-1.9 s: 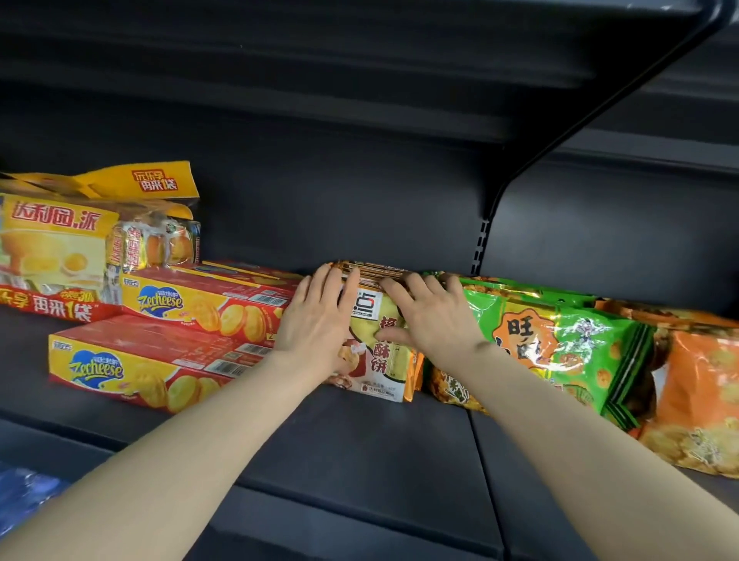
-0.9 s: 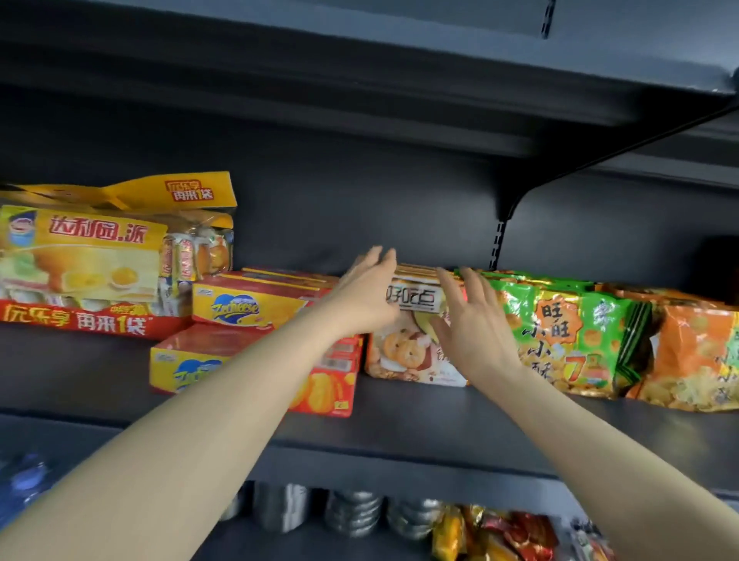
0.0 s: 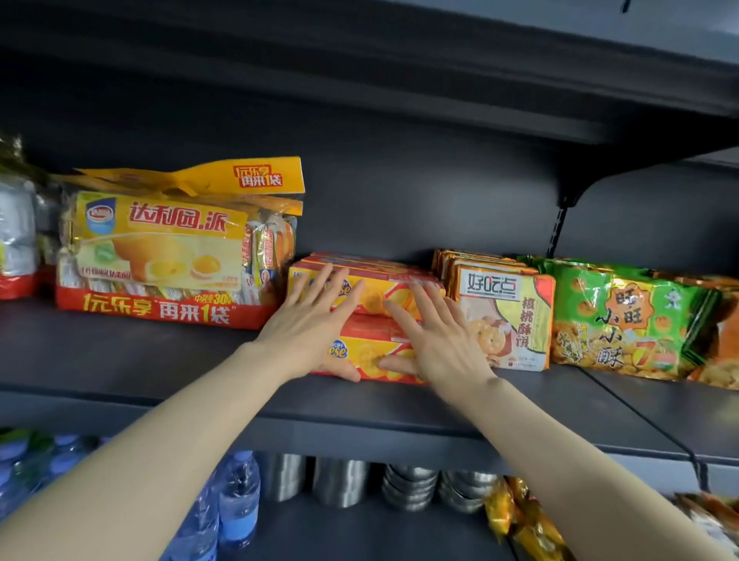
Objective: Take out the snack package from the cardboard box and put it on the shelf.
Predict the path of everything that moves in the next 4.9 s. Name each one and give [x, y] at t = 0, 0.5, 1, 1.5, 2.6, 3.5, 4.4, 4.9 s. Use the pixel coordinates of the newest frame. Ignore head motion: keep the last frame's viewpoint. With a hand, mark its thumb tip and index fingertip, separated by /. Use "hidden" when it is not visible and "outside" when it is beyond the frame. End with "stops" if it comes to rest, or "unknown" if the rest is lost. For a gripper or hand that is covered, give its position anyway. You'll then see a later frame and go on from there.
red and yellow Zecheese box: [364, 354] [362, 351] [366, 345] [432, 345] stops
red and yellow Zecheese box: [367, 291] [367, 291] [368, 309] [360, 306] [371, 310] [429, 306] stops
yellow Daliyuan pie bag: [167, 252] [167, 252] [167, 252] [167, 252] [167, 252] [167, 252] [175, 247] [197, 253]
left hand: [363, 373]/[360, 274] [326, 352]/[313, 309] [341, 327]/[352, 261] [338, 316]/[319, 249] [354, 277]/[330, 235] [266, 336]/[257, 280] [116, 283]/[118, 211] [160, 295]/[154, 217]
right hand: [376, 353]/[392, 306] [399, 354]/[428, 339] [391, 354]/[401, 286] [388, 352]/[404, 273] [382, 255]/[393, 260] [320, 325]/[327, 281] [197, 306]/[172, 245] [216, 315]/[203, 234]

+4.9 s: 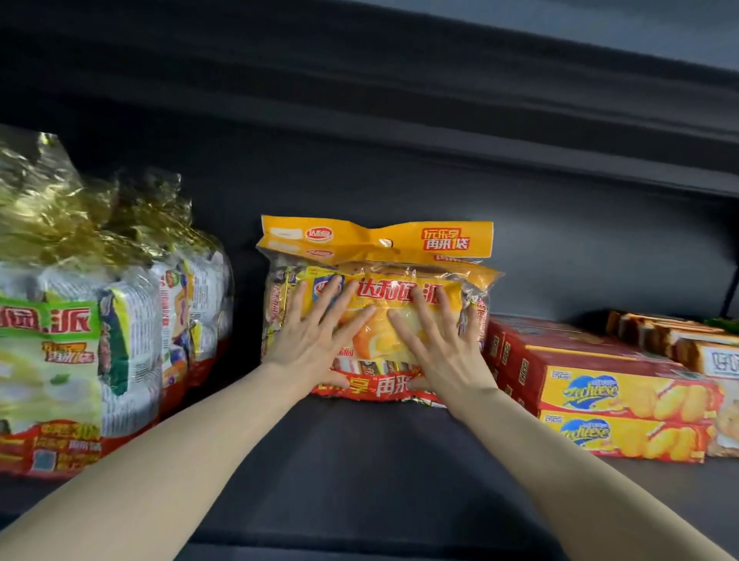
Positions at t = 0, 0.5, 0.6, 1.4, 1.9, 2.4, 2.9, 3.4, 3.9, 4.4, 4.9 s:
green-label pie bag with gold top: [58, 359] [58, 359] [58, 359] [58, 359] [58, 359] [58, 359] [58, 359] [65, 335] outside [22, 357] outside
left hand: [357, 378]/[369, 294] [358, 387]/[370, 305] [355, 386]/[368, 306] [363, 386]/[358, 292] [345, 373]/[356, 298] [151, 378]/[185, 333] outside outside outside outside outside
right hand: [408, 396]/[400, 308] [387, 254]/[394, 252] [385, 256]/[390, 244] [393, 369]/[400, 301] [406, 396]/[404, 322] [314, 340]/[301, 292] outside [9, 398]/[15, 290] [38, 179]/[24, 118] [125, 222]/[141, 250] [6, 290]/[59, 241]

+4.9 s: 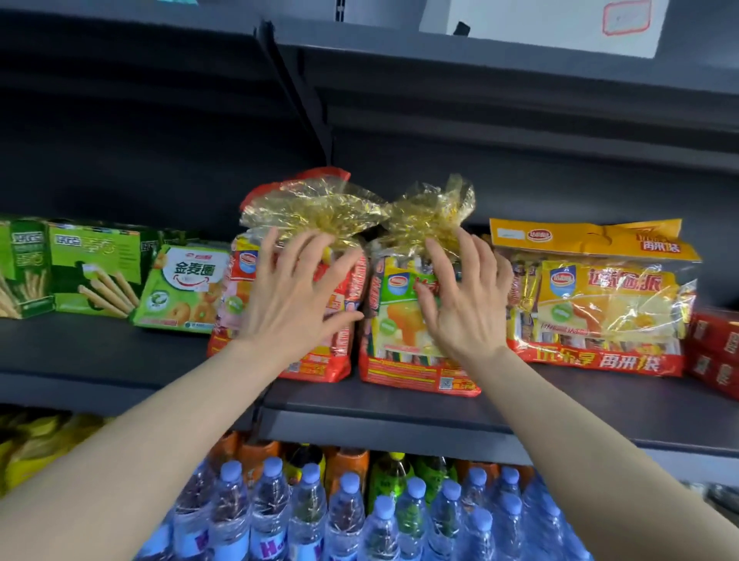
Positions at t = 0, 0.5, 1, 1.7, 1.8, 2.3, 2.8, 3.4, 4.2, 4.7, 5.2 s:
red-label pie bag with gold top: [289, 307] [285, 305] [285, 301] [297, 307] [300, 305] [313, 303] stops
green ring biscuit pack: [185, 287] [185, 287] [185, 287] [185, 287] [185, 287] [185, 287] [171, 284] [208, 283] [223, 285] [212, 283] [202, 281]
left hand: [356, 312]/[345, 247] [295, 310]/[218, 229] [288, 322]/[229, 240] [295, 354]/[289, 261] [296, 358]/[301, 275] [261, 347]/[267, 275] [128, 320]/[130, 265] [166, 291]/[172, 239] [187, 280]/[190, 230] [186, 296]/[183, 230] [178, 306]/[173, 232]
right hand: [421, 279]/[436, 245] [329, 299]/[334, 251] [326, 292]/[338, 242] [388, 317]/[406, 265] [386, 324]/[402, 273] [375, 287]/[390, 256] [179, 300]/[159, 268] [225, 290]/[213, 236] [239, 239]/[250, 236] [213, 245]/[233, 237] [223, 277]/[233, 236]

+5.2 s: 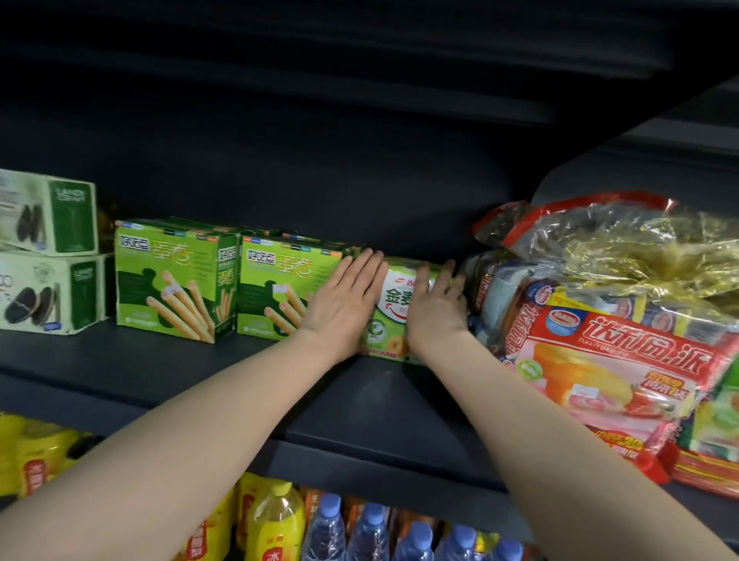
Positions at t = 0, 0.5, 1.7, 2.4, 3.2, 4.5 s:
green ring biscuit pack: [395, 310] [413, 316] stops
green egg roll box: [170, 283] [170, 283] [199, 293] [207, 301] [187, 280] [182, 282]
green egg roll box: [286, 289] [286, 289] [293, 295] [310, 304] [285, 287] [276, 288]
pale green Cookico box: [44, 294] [44, 294] [44, 294] [44, 294] [44, 294] [27, 287]
left hand: [370, 338]/[380, 254] [212, 320]/[194, 208] [213, 208]/[192, 216] [213, 219]/[209, 221] [197, 291]/[208, 218] outside/[6, 241]
right hand: [422, 308]/[432, 260] [297, 297]/[299, 240] [278, 228]/[323, 243] [321, 222]/[344, 233] [270, 294]/[282, 233] [72, 322]/[38, 278]

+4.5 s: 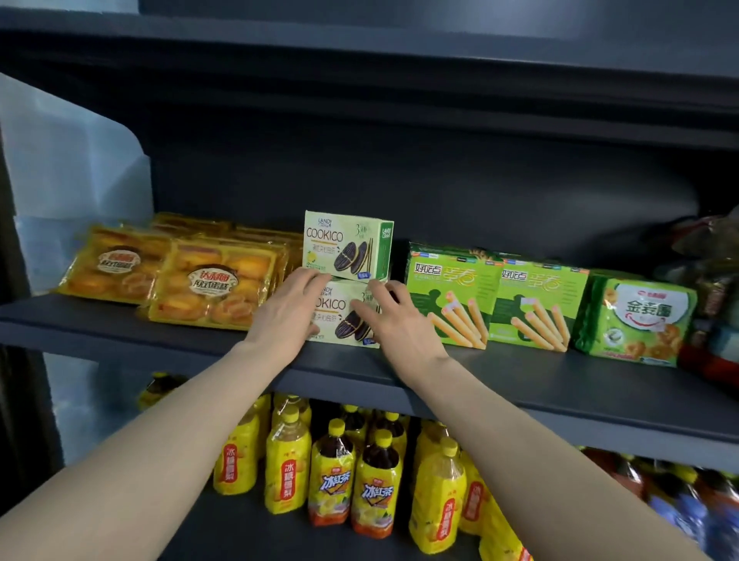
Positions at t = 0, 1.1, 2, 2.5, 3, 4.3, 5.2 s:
pale green Cookico box: [346, 245] [341, 242] [343, 244] [348, 246] [351, 246] [377, 253] [377, 253]
pale green Cookico box: [343, 312] [340, 298] stops
gold tray pack of small cakes: [214, 285] [214, 285] [214, 285] [214, 285] [214, 285] [240, 275] [254, 280]
left hand: [313, 332]/[325, 274] [321, 256]/[301, 233] [308, 253]/[297, 195] [325, 267]/[312, 225] [326, 267]/[303, 213] [226, 305]/[221, 226] [243, 304]/[231, 225]
right hand: [396, 341]/[363, 305] [382, 252]/[370, 213] [370, 240]/[373, 218] [369, 241]/[363, 210] [359, 258]/[364, 211] [242, 283]/[245, 253] [263, 219]/[269, 227]

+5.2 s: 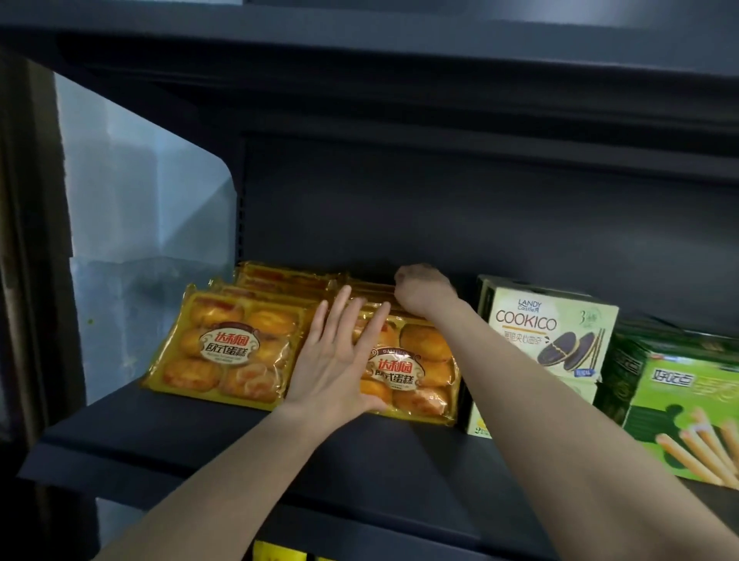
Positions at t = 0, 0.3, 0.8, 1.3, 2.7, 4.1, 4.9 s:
gold tray pack of small cakes: [393, 365] [389, 366] [391, 370] [376, 371] [376, 371] [381, 355] [382, 367]
gold tray pack of small cakes: [229, 346] [229, 346] [226, 346] [238, 344] [243, 337] [245, 332] [240, 344]
left hand: [391, 405]/[379, 300] [368, 407]/[356, 297] [326, 392]/[280, 289] [288, 387]/[236, 295] [277, 380]/[220, 282] [301, 371]/[264, 284] [339, 387]/[351, 311]
right hand: [397, 281]/[397, 289] [391, 307]/[409, 319] [373, 284]/[383, 282] [308, 271]/[311, 275] [264, 262]/[278, 263] [342, 392]/[345, 316] [421, 422]/[405, 344]

